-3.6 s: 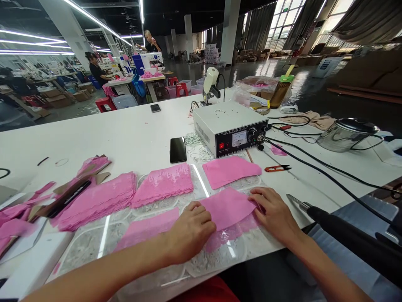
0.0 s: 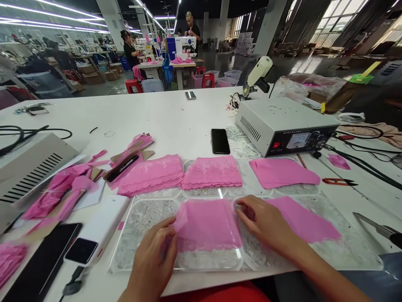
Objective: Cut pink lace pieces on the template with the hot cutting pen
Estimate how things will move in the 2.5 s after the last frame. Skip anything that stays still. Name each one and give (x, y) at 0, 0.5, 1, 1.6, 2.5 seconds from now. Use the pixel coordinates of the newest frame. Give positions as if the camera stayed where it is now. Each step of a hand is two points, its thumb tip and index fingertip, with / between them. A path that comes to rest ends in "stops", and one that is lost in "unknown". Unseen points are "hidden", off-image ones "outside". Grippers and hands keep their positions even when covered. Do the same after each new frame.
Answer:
pink mesh fabric piece: (206, 222) (204, 224) (203, 228) (205, 221) (203, 206)
left hand: (172, 235)/(176, 235) (168, 243)/(172, 244) (161, 254)/(173, 239) (184, 251)/(201, 239) (261, 241)/(281, 233)
right hand: (240, 209)/(238, 211) (233, 206)/(233, 211) (229, 215)/(227, 207) (250, 245)/(237, 241) (335, 231)/(324, 221)

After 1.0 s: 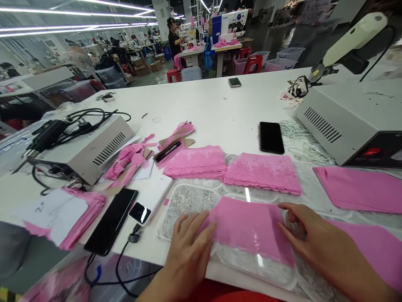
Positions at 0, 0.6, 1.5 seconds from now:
pink mesh fabric piece: (376, 250) (376, 250) outside
pink mesh fabric piece: (248, 226) (252, 221) (250, 203)
left hand: (202, 236)/(215, 226) (225, 241)/(246, 237) (325, 265)/(365, 268)
right hand: (281, 222)/(276, 212) (310, 264)/(292, 254) outside

